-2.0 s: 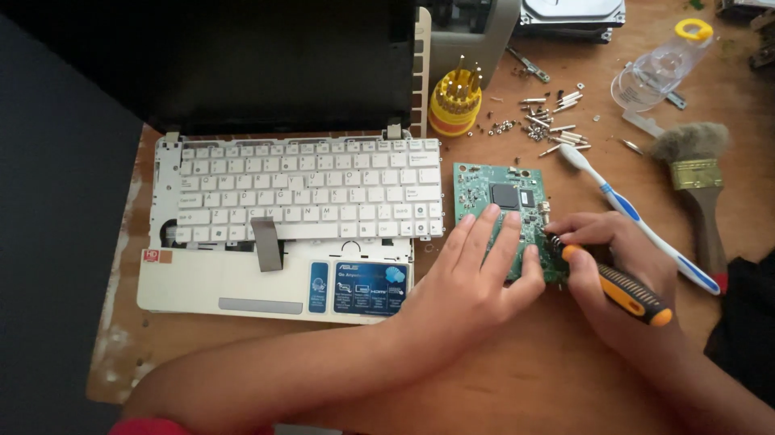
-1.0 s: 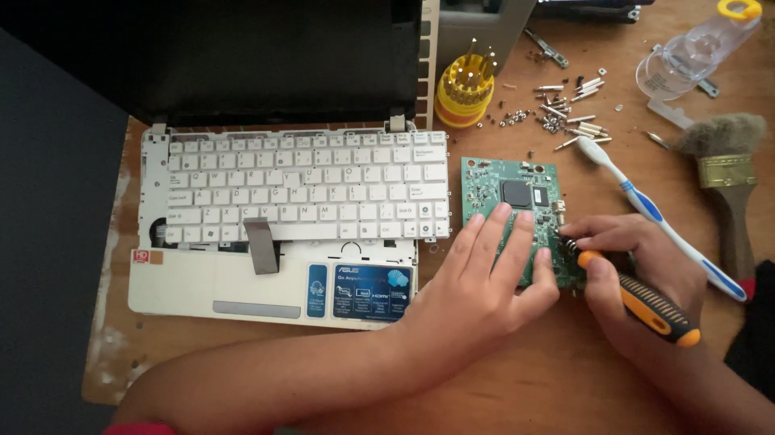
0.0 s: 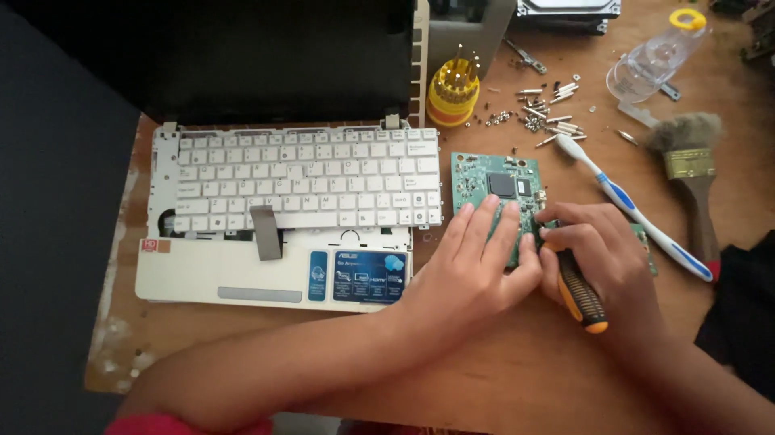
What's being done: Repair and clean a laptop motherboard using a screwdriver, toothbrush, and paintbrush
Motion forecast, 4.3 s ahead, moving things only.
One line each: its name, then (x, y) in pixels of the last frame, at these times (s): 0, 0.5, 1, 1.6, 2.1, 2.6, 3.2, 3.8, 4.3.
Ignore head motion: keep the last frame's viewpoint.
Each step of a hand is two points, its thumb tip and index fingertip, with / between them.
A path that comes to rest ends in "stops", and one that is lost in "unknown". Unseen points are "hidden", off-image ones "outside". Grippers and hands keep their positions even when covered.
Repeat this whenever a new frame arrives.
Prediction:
orange and black screwdriver: (573, 280) (606, 263) (609, 257) (608, 259) (593, 266) (603, 261) (593, 263) (591, 263) (656, 237)
right hand: (549, 238)/(554, 241) (567, 232)/(563, 233) (574, 226)/(564, 229) (563, 233)/(568, 228) (553, 238)/(562, 234) (557, 237)/(566, 232) (552, 237)/(559, 229) (552, 238)/(560, 229) (598, 217)/(596, 213)

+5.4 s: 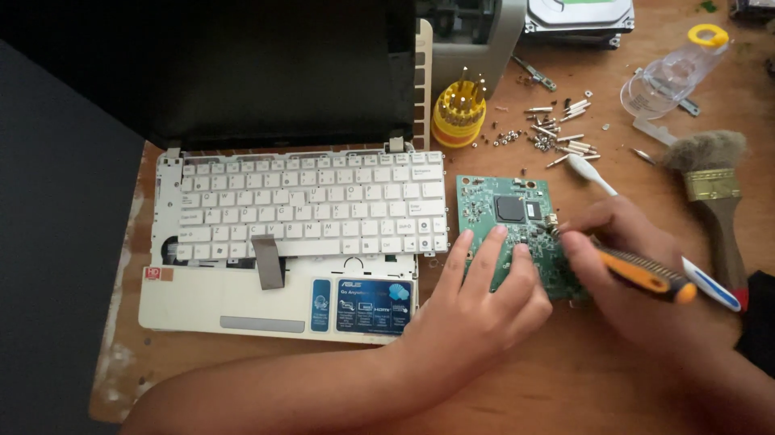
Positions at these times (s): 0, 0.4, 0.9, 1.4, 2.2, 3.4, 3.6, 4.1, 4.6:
orange and black screwdriver: (622, 266) (613, 284) (592, 299) (584, 308) (610, 259) (625, 249) (627, 250) (627, 263) (623, 268)
left hand: (524, 288)/(529, 282) (523, 289)/(529, 281) (526, 291)/(532, 279) (527, 293)/(529, 281) (523, 290)/(526, 284) (524, 285)/(530, 276) (525, 284)/(533, 271) (521, 286)/(538, 260) (520, 286)/(537, 261)
right hand: (570, 239)/(572, 239) (567, 255)/(571, 263) (551, 261)/(561, 262) (538, 263)/(554, 270) (560, 249)/(568, 232) (583, 232)/(593, 218) (583, 238)/(593, 222) (584, 242)/(588, 238) (579, 249)/(584, 242)

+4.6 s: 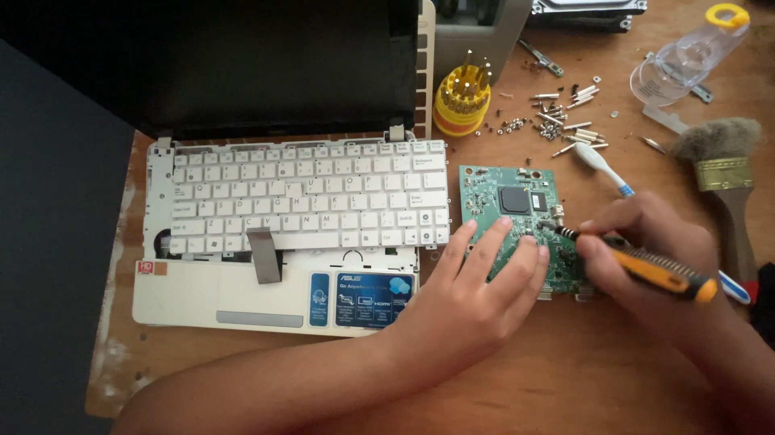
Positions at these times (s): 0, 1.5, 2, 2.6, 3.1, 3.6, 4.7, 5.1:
orange and black screwdriver: (632, 261) (625, 269) (606, 278) (611, 270) (619, 268) (616, 276) (639, 260) (625, 263)
right hand: (586, 241)/(591, 235) (582, 250)/(593, 240) (568, 255)/(581, 243) (570, 255)/(583, 241) (576, 251)/(587, 234) (578, 252)/(586, 241) (595, 231)/(602, 236) (581, 235)/(594, 244)

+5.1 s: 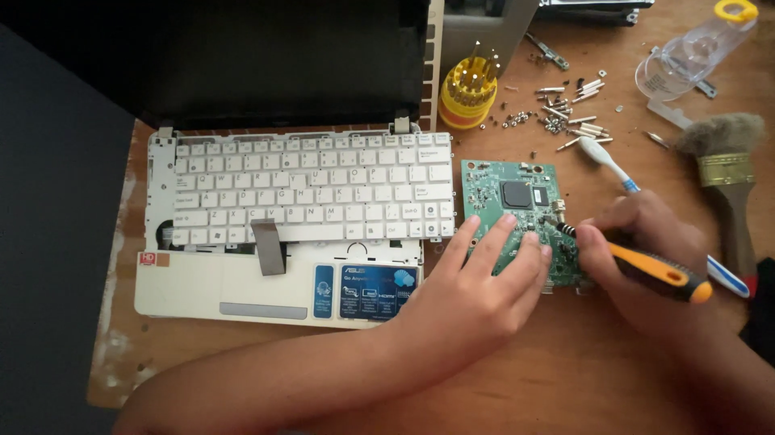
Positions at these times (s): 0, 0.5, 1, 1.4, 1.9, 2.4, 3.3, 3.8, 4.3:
orange and black screwdriver: (628, 257) (603, 275) (631, 260) (644, 234) (611, 262) (630, 261) (623, 262) (587, 272) (669, 204)
right hand: (585, 230)/(598, 238) (563, 235)/(579, 242) (584, 227)/(602, 236) (593, 210)/(609, 224) (571, 234)/(581, 232) (582, 233)/(591, 239) (576, 230)/(592, 244) (555, 234)/(568, 242) (619, 224)/(627, 190)

